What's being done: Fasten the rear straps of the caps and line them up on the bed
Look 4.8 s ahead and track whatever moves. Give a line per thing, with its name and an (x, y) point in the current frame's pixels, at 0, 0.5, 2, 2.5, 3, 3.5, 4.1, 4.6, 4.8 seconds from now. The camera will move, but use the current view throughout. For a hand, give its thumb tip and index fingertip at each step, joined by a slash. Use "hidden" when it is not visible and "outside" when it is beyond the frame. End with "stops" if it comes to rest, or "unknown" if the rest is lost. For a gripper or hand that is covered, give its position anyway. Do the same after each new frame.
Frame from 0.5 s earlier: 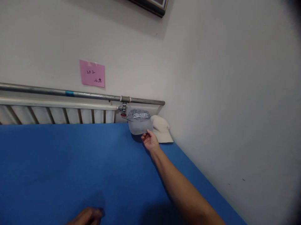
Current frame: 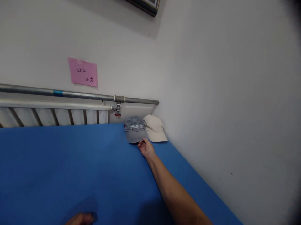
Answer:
white cap with metal strap buckle: hidden hidden (76, 141) (81, 179) outside outside outside outside outside

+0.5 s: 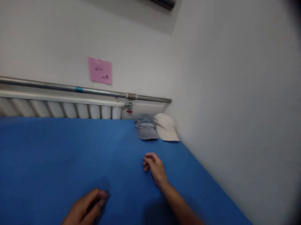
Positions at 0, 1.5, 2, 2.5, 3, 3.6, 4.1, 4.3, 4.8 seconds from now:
white cap with metal strap buckle: hidden (97, 131) (101, 164) (105, 205) (103, 211) (109, 206) (107, 209) (108, 205) (106, 207)
left hand: (108, 197)/(109, 199) (60, 181)/(67, 173) (74, 176)/(74, 165) (70, 182)/(75, 164) outside outside outside/(85, 215) outside/(86, 223) outside
right hand: (145, 157)/(146, 156) (136, 161)/(135, 162) unknown

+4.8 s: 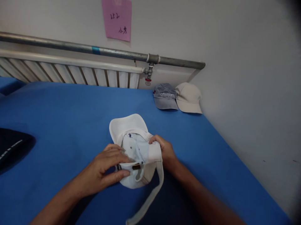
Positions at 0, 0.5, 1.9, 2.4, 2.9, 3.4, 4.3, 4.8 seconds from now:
white cap with metal strap buckle: (134, 152) (132, 151) (122, 153) (122, 152) (124, 157) stops
left hand: (127, 171)/(134, 163) (117, 155)/(119, 156) (114, 153)/(116, 152) (112, 155)/(116, 153) (114, 159)/(114, 161) (115, 161)/(113, 163) (120, 159)/(117, 159) (118, 158)/(118, 156)
right hand: (150, 147)/(151, 147) (148, 151)/(147, 144) (137, 155)/(132, 162) (127, 155)/(129, 161) (124, 164)/(123, 166) (124, 165)/(125, 166) (122, 166)/(123, 166) (126, 168)/(125, 161)

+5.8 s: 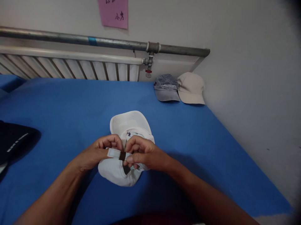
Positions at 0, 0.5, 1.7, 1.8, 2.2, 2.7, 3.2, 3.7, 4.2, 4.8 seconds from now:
left hand: (121, 151)/(118, 150) (114, 156)/(116, 151) (116, 145)/(121, 147) (116, 147)/(119, 148) (119, 151)/(116, 158) (116, 156)/(111, 163) (119, 152)/(112, 158) (124, 160)/(126, 160) (128, 167)/(123, 169) (127, 164)/(122, 170)
right hand: (127, 161)/(128, 152) (134, 161)/(133, 151) (130, 156)/(123, 148) (131, 155)/(124, 148) (129, 160)/(124, 152) (131, 162)/(127, 155) (132, 158)/(129, 154) (127, 165)/(126, 157) (128, 163)/(134, 169) (127, 163)/(133, 169)

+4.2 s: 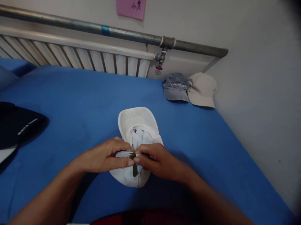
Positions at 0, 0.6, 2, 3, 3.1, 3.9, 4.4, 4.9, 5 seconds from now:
white cap with metal strap buckle: (135, 146) (136, 146) (139, 145) (138, 151) (138, 152) (137, 151) stops
left hand: (135, 162)/(129, 164) (134, 160)/(128, 165) (131, 155)/(133, 156) (130, 166)/(133, 168) (130, 167)/(137, 168) (136, 161)/(141, 145) (135, 159)/(142, 141) stops
right hand: (135, 158)/(140, 165) (135, 159)/(140, 165) (140, 159)/(137, 152) (147, 165)/(139, 166) (147, 165)/(141, 167) (140, 170)/(142, 167) (142, 162)/(145, 165) (140, 160)/(144, 167) (139, 160)/(143, 167)

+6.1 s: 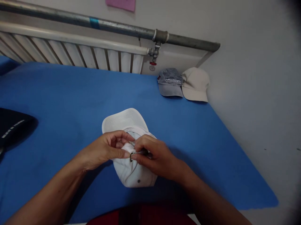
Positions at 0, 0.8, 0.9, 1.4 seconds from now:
white cap with metal strap buckle: (131, 148) (135, 148) (136, 148) (135, 153)
left hand: (131, 155)/(134, 141) (135, 159)/(139, 154) (135, 160)/(135, 162) (122, 153)/(119, 159)
right hand: (133, 157)/(138, 154) (148, 155)/(150, 155) (147, 157)/(150, 158) (159, 155)/(154, 143)

